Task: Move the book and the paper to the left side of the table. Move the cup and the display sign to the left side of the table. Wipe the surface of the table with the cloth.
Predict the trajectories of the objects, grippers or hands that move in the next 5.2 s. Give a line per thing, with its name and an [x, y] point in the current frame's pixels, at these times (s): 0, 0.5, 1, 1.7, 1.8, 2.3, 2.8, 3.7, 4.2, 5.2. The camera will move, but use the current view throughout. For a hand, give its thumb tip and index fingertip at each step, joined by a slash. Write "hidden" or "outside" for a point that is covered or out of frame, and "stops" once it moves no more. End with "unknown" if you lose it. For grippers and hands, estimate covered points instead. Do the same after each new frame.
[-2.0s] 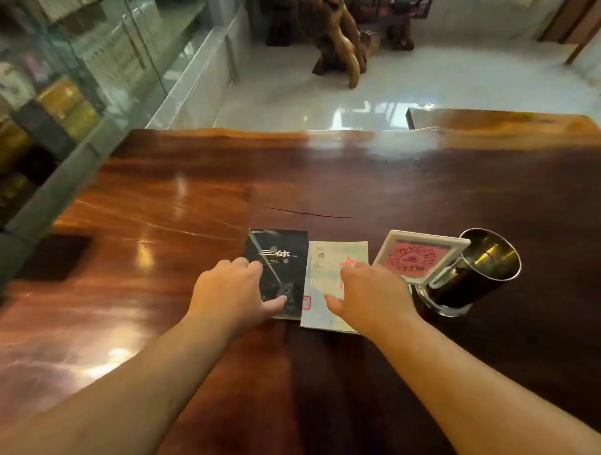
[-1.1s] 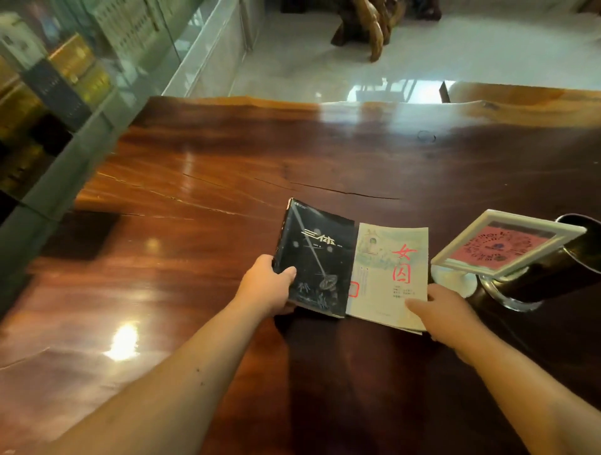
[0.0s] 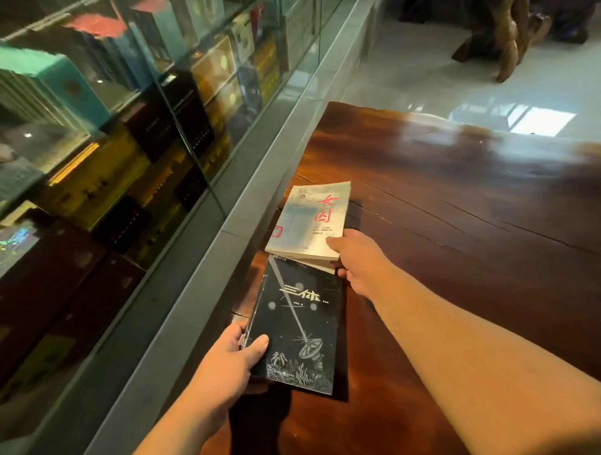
pale booklet with red characters: [310, 222] [312, 221] [334, 245] stops
white-framed pink display sign: outside outside outside outside outside outside outside [395, 225] [387, 225] hidden
tall shiny metal cup: outside outside outside outside outside outside outside [453, 237] [451, 243] [465, 250]
left hand: [264, 338]/[267, 326] [260, 324]/[250, 324] [341, 297]/[304, 243] outside outside outside outside [392, 203]/[397, 199] [387, 213]/[391, 192] unknown
right hand: [329, 237]/[329, 233] [329, 243]/[331, 246] [374, 272]/[388, 217] outside outside outside outside [498, 247]/[495, 251] [492, 250]/[489, 247] unknown

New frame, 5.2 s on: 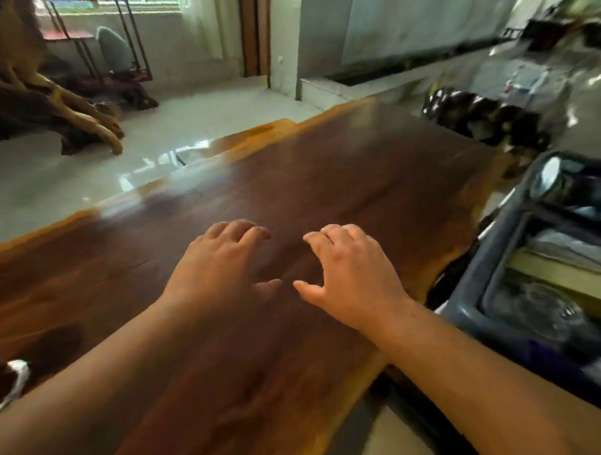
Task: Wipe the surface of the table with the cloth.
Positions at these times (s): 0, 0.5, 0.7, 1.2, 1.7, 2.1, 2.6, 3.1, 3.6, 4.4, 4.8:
purple cloth: [559, 368] [559, 368] [583, 388] [542, 334] [307, 341] outside outside outside outside outside outside
left hand: [291, 283]/[270, 234] [585, 374]/[548, 323] outside/[577, 354] [581, 335]/[573, 320] [329, 371]/[281, 333] outside outside outside outside outside outside
right hand: [293, 281]/[309, 238] [572, 353]/[580, 328] outside [558, 344]/[567, 335] [323, 322]/[323, 315] outside outside outside outside outside outside

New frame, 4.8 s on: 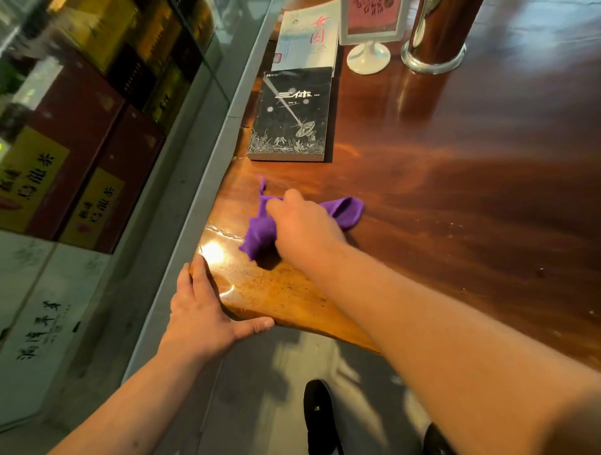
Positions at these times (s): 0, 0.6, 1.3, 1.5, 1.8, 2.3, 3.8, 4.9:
purple cloth: [274, 227] [291, 222] [447, 115] outside outside outside outside outside
left hand: [271, 320]/[196, 254] [270, 319]/[194, 253] [416, 190]/[371, 126] [562, 161]/[500, 101] outside outside outside outside/[575, 124]
right hand: [289, 223]/[277, 213] [305, 226]/[296, 214] [468, 113]/[492, 67] outside outside outside outside outside

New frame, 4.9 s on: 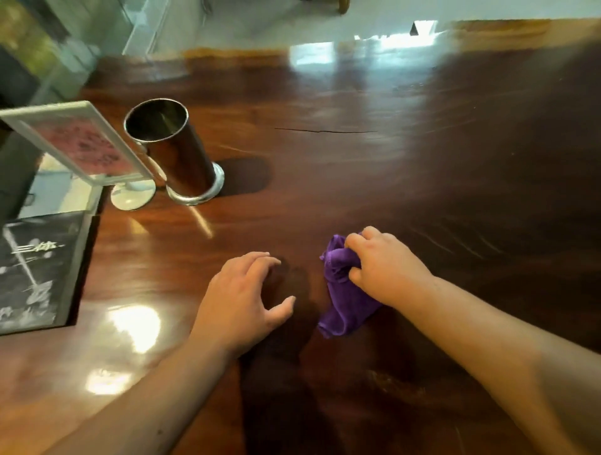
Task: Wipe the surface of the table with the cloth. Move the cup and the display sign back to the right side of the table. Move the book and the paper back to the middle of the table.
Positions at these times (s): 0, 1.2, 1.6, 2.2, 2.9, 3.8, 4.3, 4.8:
black book: [36, 270] [36, 270] [36, 270] [36, 270] [36, 270] [36, 270] [12, 281] [38, 284]
pale booklet with red characters: [61, 190] [61, 190] [61, 190] [61, 190] [61, 190] [61, 190] [85, 182] [86, 184]
white-framed pink display sign: [83, 146] [83, 146] [100, 159] [294, 144] [366, 151] [345, 148] stops
tall shiny metal cup: [176, 152] [176, 152] [175, 160] [351, 140] [416, 156] [411, 160] stops
purple cloth: [346, 286] [232, 339] stops
left hand: [294, 301]/[277, 265] [57, 140]/[21, 72] [48, 118]/[54, 121] [289, 97]/[287, 96] [370, 120]/[358, 112] [27, 178]/outside outside [27, 281]/outside
right hand: [349, 267]/[348, 249] [146, 176]/[128, 118] [165, 158]/[158, 154] [365, 128]/[365, 133] [440, 155]/[439, 152] [69, 150]/[100, 127] [42, 197]/[78, 192] [62, 182]/[76, 183]

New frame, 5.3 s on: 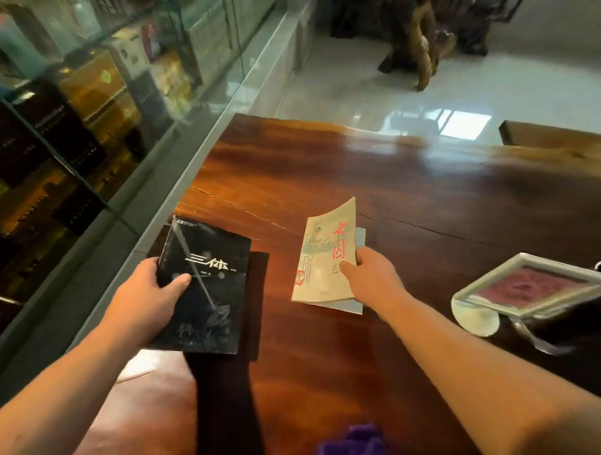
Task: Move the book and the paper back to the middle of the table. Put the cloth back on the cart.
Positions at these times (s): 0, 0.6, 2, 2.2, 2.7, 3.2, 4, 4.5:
black book: [200, 286] [331, 281] [355, 325] [355, 325] [355, 325] [355, 325] hidden hidden
pale booklet with red characters: [328, 257] [410, 302] [445, 325] stops
purple cloth: [352, 443] [352, 443] outside outside outside outside hidden hidden
left hand: [187, 275]/[170, 272] [322, 266]/[306, 262] outside outside outside unknown
right hand: [341, 260]/[342, 261] [434, 311]/[445, 317] [416, 403]/[426, 347] outside/[457, 404] outside unknown

